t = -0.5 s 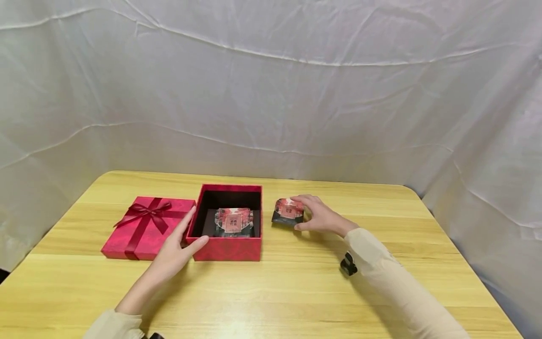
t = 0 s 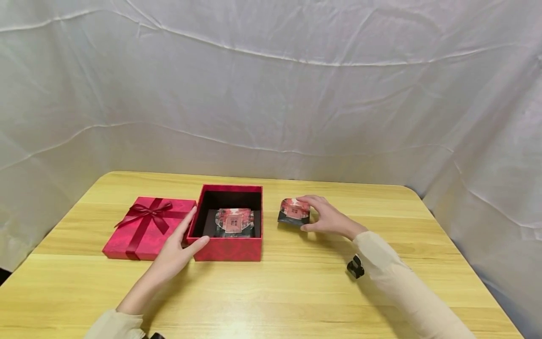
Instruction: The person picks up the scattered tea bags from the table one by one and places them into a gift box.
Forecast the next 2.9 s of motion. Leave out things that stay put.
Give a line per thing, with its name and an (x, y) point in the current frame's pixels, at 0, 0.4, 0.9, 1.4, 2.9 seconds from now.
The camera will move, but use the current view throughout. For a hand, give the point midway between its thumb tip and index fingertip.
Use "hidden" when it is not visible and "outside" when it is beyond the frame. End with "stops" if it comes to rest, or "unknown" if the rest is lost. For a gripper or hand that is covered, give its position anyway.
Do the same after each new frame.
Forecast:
red and black tea packet: (294, 212) (296, 216) (298, 219) (293, 220) (256, 203)
right hand: (301, 213) (303, 217) (305, 221) (301, 222) (266, 207)

